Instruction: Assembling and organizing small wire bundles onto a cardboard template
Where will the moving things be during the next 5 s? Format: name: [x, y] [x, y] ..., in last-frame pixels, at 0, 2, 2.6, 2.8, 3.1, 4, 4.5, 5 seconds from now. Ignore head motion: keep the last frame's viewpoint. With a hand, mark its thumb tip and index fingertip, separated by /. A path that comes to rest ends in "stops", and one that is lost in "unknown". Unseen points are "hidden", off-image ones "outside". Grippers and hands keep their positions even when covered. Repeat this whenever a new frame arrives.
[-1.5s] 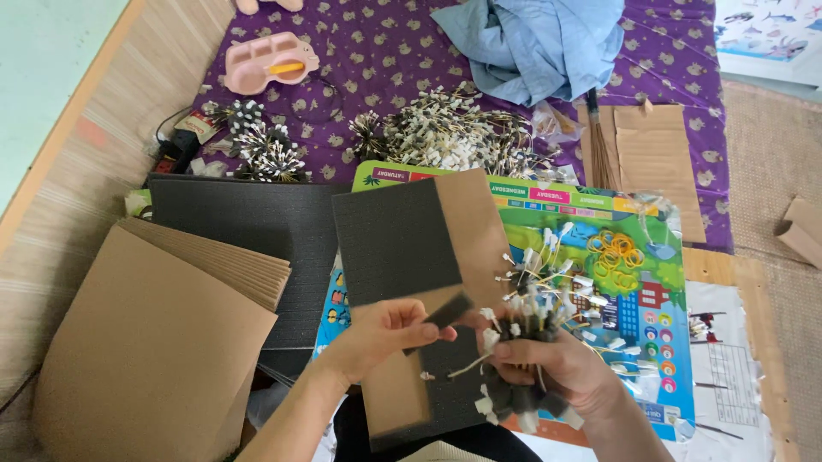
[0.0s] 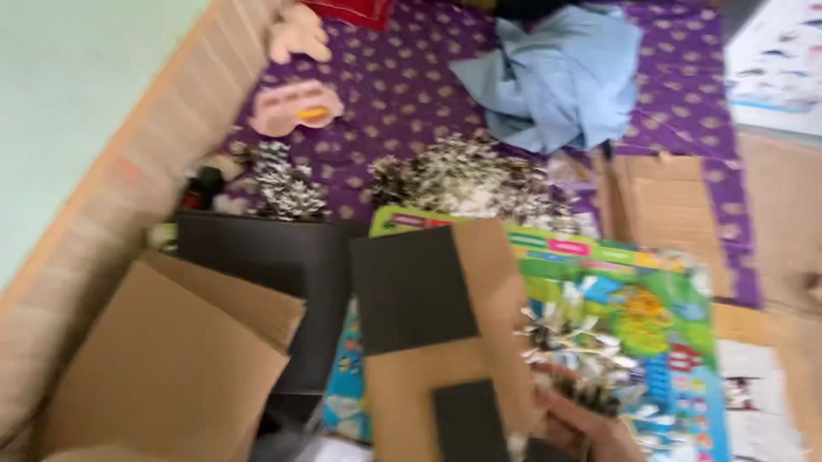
bunch of foam-wrapped wires with white connectors: [578, 417] [612, 426] [556, 430] [555, 437] [557, 440] [546, 433] [551, 450] [571, 423]
black foam strip: hidden outside [474, 376] [483, 378] [483, 378] [490, 374] [483, 374] [519, 364]
yellow wire with white connectors: hidden [523, 395] [488, 350] [475, 334] [477, 337] [437, 359] hidden hidden
right hand: [544, 391]/[538, 370] [566, 386]/[583, 384] [520, 384]/[535, 386] [524, 393]/[557, 391] [519, 388]/[540, 392] [531, 399]/[534, 384] [501, 421]/[513, 410] [541, 374]/[548, 376]

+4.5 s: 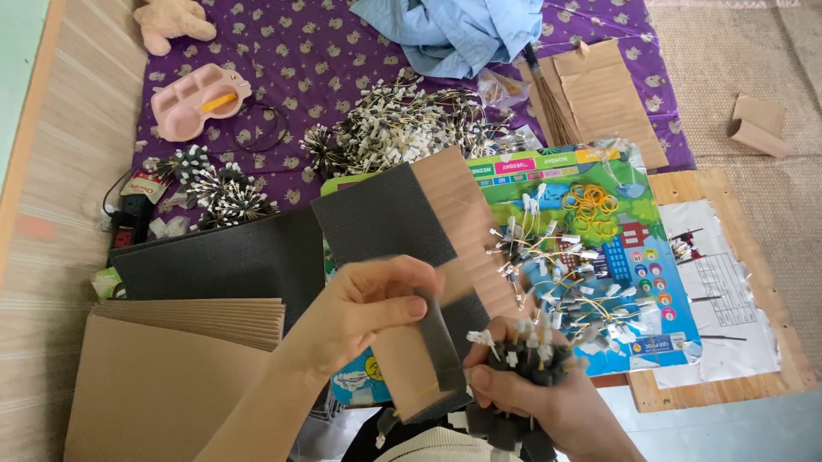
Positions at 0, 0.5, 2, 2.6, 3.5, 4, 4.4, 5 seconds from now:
bunch of foam-wrapped wires with white connectors: [520, 382] [531, 353] [516, 368] [512, 365] [507, 379] [503, 374] [507, 374] [628, 265]
black foam strip: [439, 340] [470, 320] [452, 350] hidden hidden hidden hidden hidden
black foam strip: hidden hidden hidden hidden [441, 360] [445, 355] [342, 411] [316, 376]
left hand: [423, 305]/[437, 278] [451, 364]/[465, 319] [457, 368]/[448, 325] [472, 359]/[477, 373] [453, 414]/[454, 405] [451, 425]/[457, 396] [323, 408]/[329, 412] [314, 355]/[314, 314]
right hand: [471, 374]/[480, 360] [495, 320]/[502, 320] [478, 344]/[471, 339] [478, 331]/[456, 322] [476, 366]/[483, 370] [470, 358]/[484, 365] [473, 360]/[481, 364] [593, 256]/[594, 253]

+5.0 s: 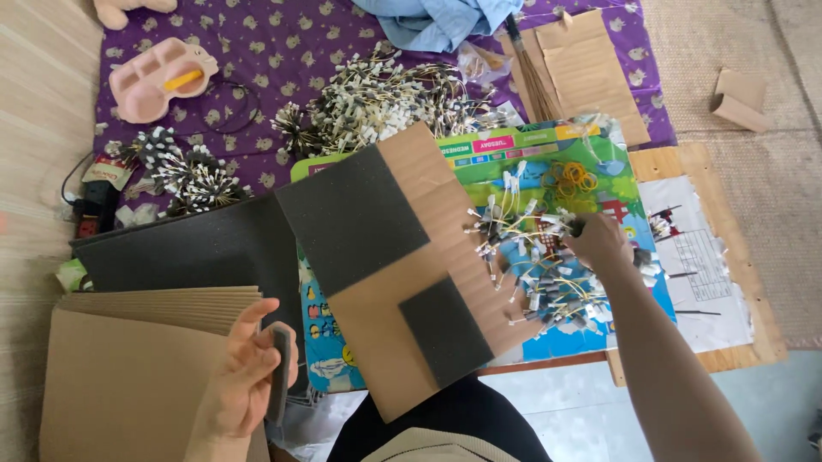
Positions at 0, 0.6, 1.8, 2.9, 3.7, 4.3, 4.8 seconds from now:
bunch of foam-wrapped wires with white connectors: [604, 246] [597, 276] [500, 342] [496, 341] [492, 383] [495, 374] [509, 353]
black foam strip: [279, 372] [357, 349] [413, 348] [425, 309] [412, 337] [418, 344] [443, 331]
yellow wire with white connectors: hidden [492, 276] [394, 273] [398, 253] [361, 357] [382, 364] [390, 296]
left hand: [273, 351]/[274, 308] [361, 338]/[369, 295] [425, 320]/[387, 313] [413, 347]/[426, 296] [391, 328]/[421, 318] [413, 323]/[410, 300] [430, 377]/[433, 368]
right hand: [569, 238]/[570, 235] [560, 258]/[565, 250] [454, 323]/[474, 316] [455, 312]/[467, 306] [462, 370]/[467, 352] [446, 365]/[456, 353] [472, 323]/[472, 327]

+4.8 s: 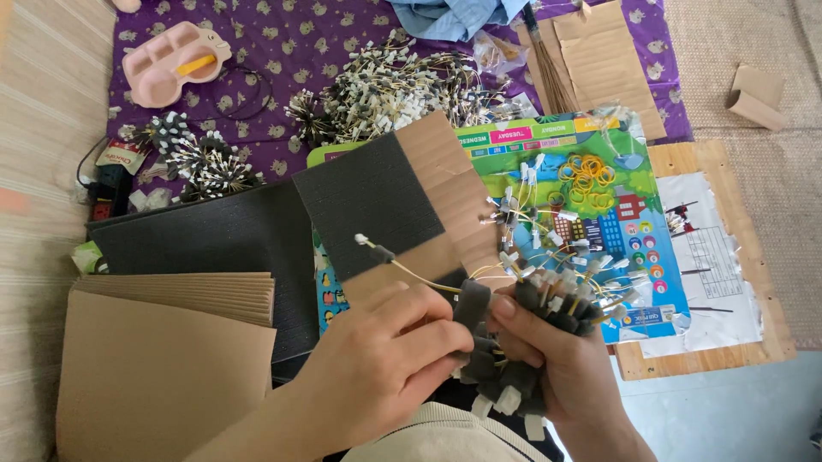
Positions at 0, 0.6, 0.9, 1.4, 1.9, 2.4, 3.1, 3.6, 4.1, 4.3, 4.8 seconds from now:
bunch of foam-wrapped wires with white connectors: [537, 334] [542, 346] [533, 352] [530, 362] [513, 344] [490, 357] [495, 350] [482, 361] [509, 333] [546, 301] [503, 339]
black foam strip: [471, 311] [475, 299] [468, 316] [465, 335] [490, 379] [457, 402] [461, 394] hidden hidden hidden hidden
yellow wire with white connectors: [417, 276] [408, 281] [397, 312] [391, 339] [472, 335] [462, 353] [458, 340] hidden hidden hidden hidden
left hand: [464, 352]/[469, 343] [471, 352]/[484, 308] [471, 357]/[481, 285] [473, 358]/[487, 311] [476, 374]/[434, 404] [456, 302]/[466, 293] [455, 286]/[465, 296] [478, 309]/[477, 308] [446, 294]/[450, 272] [459, 282]/[459, 261] [450, 280]/[454, 272]
right hand: [500, 304]/[500, 308] [507, 329]/[517, 309] [492, 335]/[501, 315] [489, 327]/[491, 335] [494, 300]/[477, 283] [459, 336]/[455, 351] [465, 322]/[463, 307] [437, 345]/[443, 320] [501, 340]/[492, 308] [520, 303]/[523, 282] [494, 337]/[469, 312]

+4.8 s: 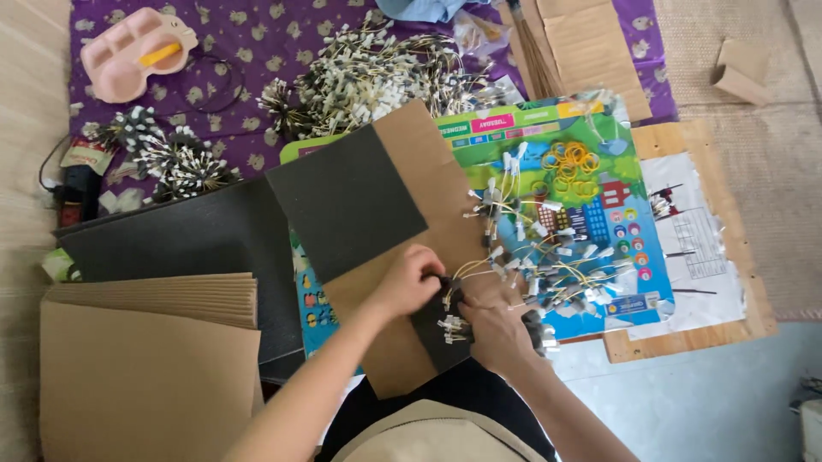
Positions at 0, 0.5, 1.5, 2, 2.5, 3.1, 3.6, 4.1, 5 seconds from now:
bunch of foam-wrapped wires with white connectors: [491, 336] [546, 273] [540, 152] [619, 200] [526, 320] [528, 325] [524, 330] stops
black foam strip: [430, 314] [340, 288] [346, 311] [415, 313] [454, 317] [451, 315] [448, 316] stops
yellow wire with white connectors: hidden hidden hidden hidden [432, 244] [428, 250] [432, 252] [424, 256] [424, 259]
left hand: [435, 279]/[439, 270] [312, 274]/[322, 256] [344, 309]/[338, 302] [424, 313]/[416, 301] [467, 297]/[456, 296] [467, 290]/[447, 302] stops
right hand: [482, 335]/[456, 310] [523, 274]/[528, 262] [523, 148]/[538, 149] [573, 189]/[589, 200] [499, 294]/[496, 275] [493, 291]/[492, 282] [484, 292]/[487, 285] [486, 294]/[485, 288] [486, 298]/[486, 293]

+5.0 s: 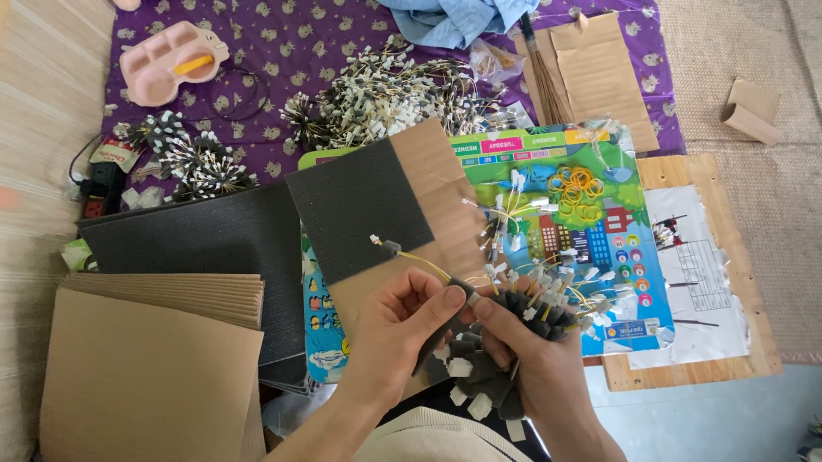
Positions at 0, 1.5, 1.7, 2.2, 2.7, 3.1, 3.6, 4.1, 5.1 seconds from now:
bunch of foam-wrapped wires with white connectors: [516, 340] [506, 371] [512, 358] [518, 357] [510, 364] [504, 374] [502, 368] [507, 335] [487, 353]
black foam strip: [442, 321] [427, 321] [441, 331] [467, 301] [453, 327] [438, 346] hidden hidden hidden
black foam strip: hidden hidden hidden hidden hidden hidden hidden [431, 343] [393, 296]
yellow wire with white connectors: [424, 262] [393, 353] [399, 331] [417, 274] [387, 317] [372, 365] [480, 391] hidden hidden
yellow wire with white connectors: [468, 281] [468, 281] [468, 281] [468, 281] [468, 281] [468, 281] [468, 281] [468, 281] [387, 299]
left hand: [460, 291]/[443, 307] [423, 296]/[429, 264] [450, 340]/[445, 323] [440, 328]/[461, 308] [451, 363]/[458, 301] [448, 364]/[448, 343] [484, 415]/[450, 422] [428, 303]/[443, 284] [384, 298]/[380, 294]
right hand: [479, 302]/[480, 298] [461, 359]/[476, 337] [468, 333]/[485, 323] [494, 320]/[485, 317] [481, 329]/[482, 320] [466, 329]/[472, 344] [461, 347]/[468, 328] [487, 314]/[491, 322] [470, 347]/[465, 313]

